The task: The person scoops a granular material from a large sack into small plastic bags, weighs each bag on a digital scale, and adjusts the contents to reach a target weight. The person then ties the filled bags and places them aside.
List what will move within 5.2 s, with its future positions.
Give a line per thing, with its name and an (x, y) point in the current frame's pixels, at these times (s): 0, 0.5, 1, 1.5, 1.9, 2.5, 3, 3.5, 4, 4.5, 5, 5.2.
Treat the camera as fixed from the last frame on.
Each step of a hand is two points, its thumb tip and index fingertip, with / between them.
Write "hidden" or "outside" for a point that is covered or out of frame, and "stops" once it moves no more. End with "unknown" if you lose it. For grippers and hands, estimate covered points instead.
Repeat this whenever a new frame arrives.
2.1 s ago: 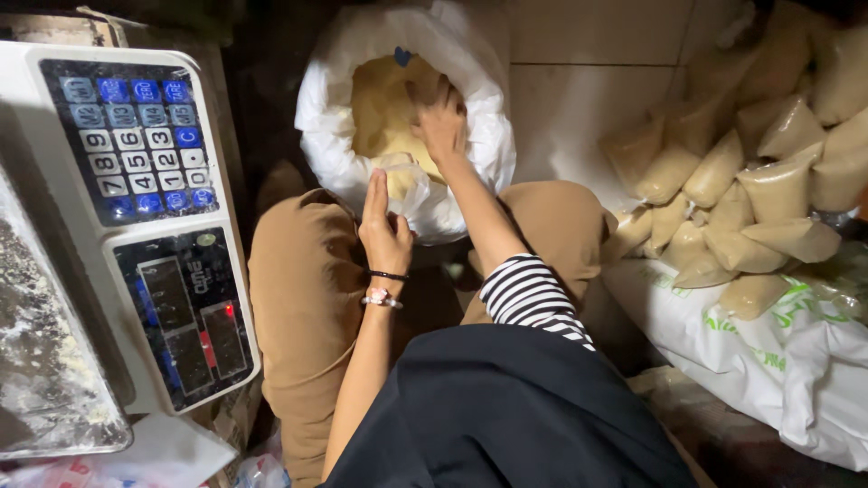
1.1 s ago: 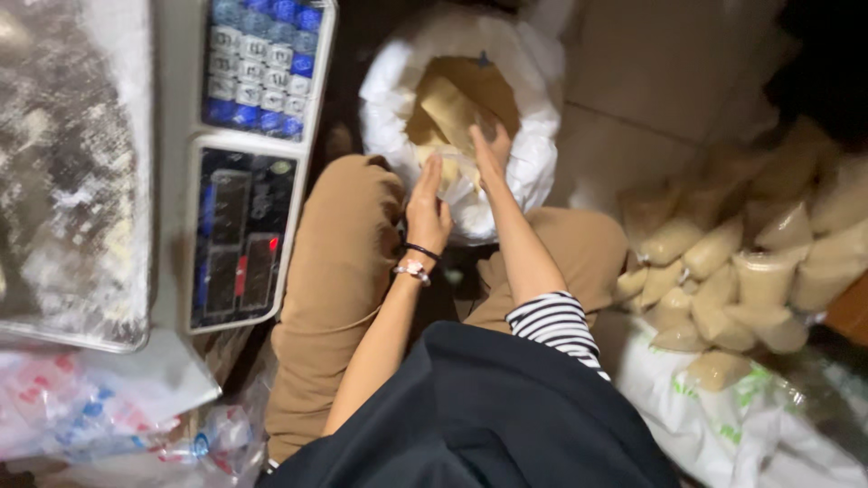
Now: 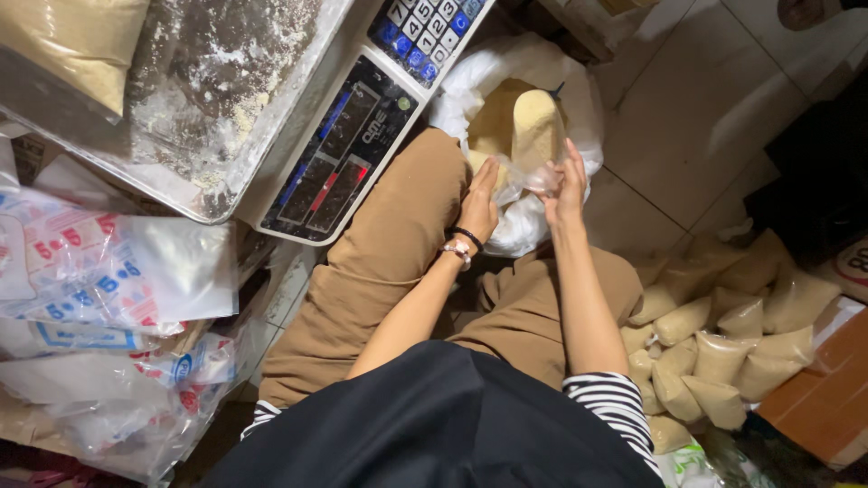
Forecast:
clear plastic scoop: (537, 140) (555, 171) (547, 191) (546, 189) (559, 180) (572, 169) (573, 169) (608, 170) (595, 179) (566, 194) (545, 191) (536, 194)
small clear bag of yellow granules: (492, 174) (497, 182) (495, 179) (490, 177) (507, 174) (518, 173) (518, 170) (522, 148) (454, 112) (367, 147) (275, 77) (262, 34)
left hand: (488, 197)/(499, 152) (486, 194)/(498, 147) (486, 186)/(502, 139) (487, 185)/(499, 138) (496, 178)/(510, 129) (505, 181)/(518, 136) (516, 182)/(527, 142) (520, 169)/(528, 110) (460, 152)/(467, 44) (365, 186)/(345, 49) (262, 109)/outside (227, 45)/outside
right hand: (564, 149)/(568, 126) (582, 205)/(589, 174) (570, 226)/(581, 194) (570, 221)/(581, 187) (594, 206)/(596, 178) (599, 200)/(608, 167) (603, 202)/(612, 169) (642, 214)/(651, 178) (625, 228)/(641, 178) (601, 247)/(615, 192) (585, 249)/(597, 186) (576, 251)/(587, 188)

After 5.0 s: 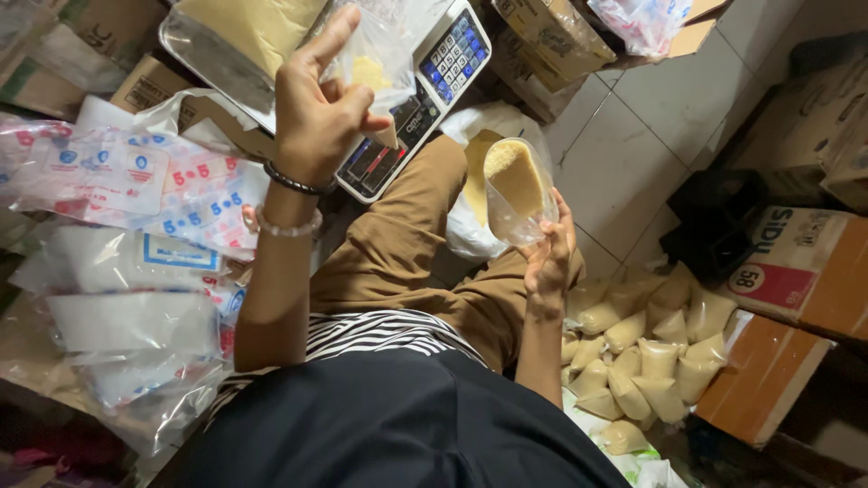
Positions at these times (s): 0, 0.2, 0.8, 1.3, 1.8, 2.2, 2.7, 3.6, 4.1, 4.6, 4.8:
clear plastic scoop: (518, 190) (512, 191) (504, 190) (509, 170) (497, 158) (484, 142) (478, 129) (467, 50) (444, 23) outside outside
small clear bag of yellow granules: (372, 73) (366, 52) (356, 19) (356, 22) (360, 26) (347, 17) (349, 23) (350, 23) (335, 23) stops
left hand: (362, 89)/(352, 7) (348, 53)/outside (336, 8)/outside outside outside outside outside outside outside outside outside
right hand: (548, 225)/(553, 189) (542, 226)/(546, 190) (536, 221)/(540, 187) (544, 201)/(547, 164) (532, 186)/(533, 149) (520, 172)/(523, 131) (516, 159)/(521, 118) (515, 78)/(519, 29) (495, 49)/outside (484, 7)/outside outside

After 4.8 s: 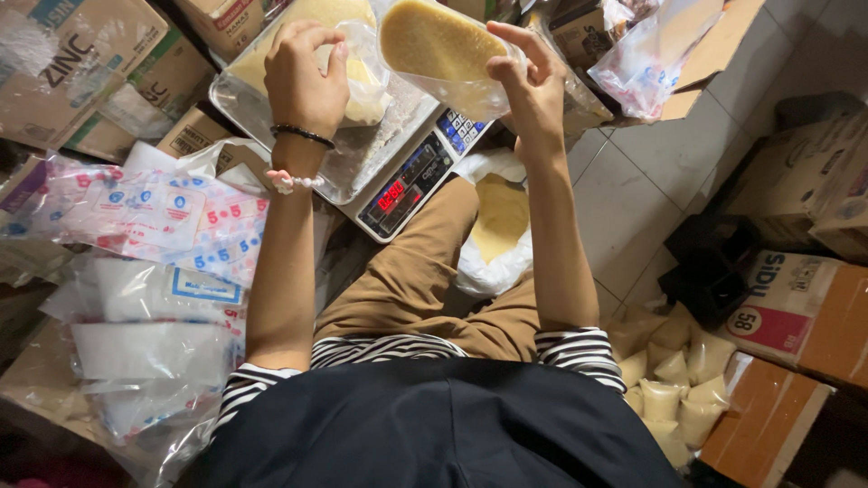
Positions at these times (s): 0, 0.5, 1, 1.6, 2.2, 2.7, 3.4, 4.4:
clear plastic scoop: (442, 57) (436, 46) (438, 43) (432, 36) (421, 32) (417, 30) (411, 28) (403, 30)
left hand: (342, 47)/(337, 40) (342, 46)/(338, 37) (337, 58)/(342, 27) (320, 50)/(315, 16) (334, 40)/(324, 27) (326, 43)/(320, 21) (324, 42)/(323, 18) (321, 42)/(315, 15)
right hand: (491, 60)/(493, 27) (478, 43)/(482, 15) (480, 35)/(485, 10) (475, 30)/(480, 4) (464, 19)/outside (458, 19)/outside (454, 17)/outside (442, 17)/outside

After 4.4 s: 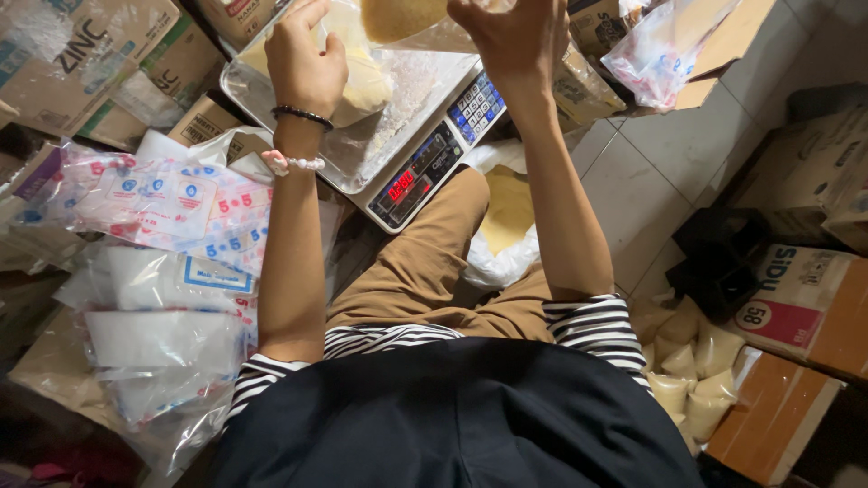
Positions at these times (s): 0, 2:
right hand: (454, 4)/outside outside

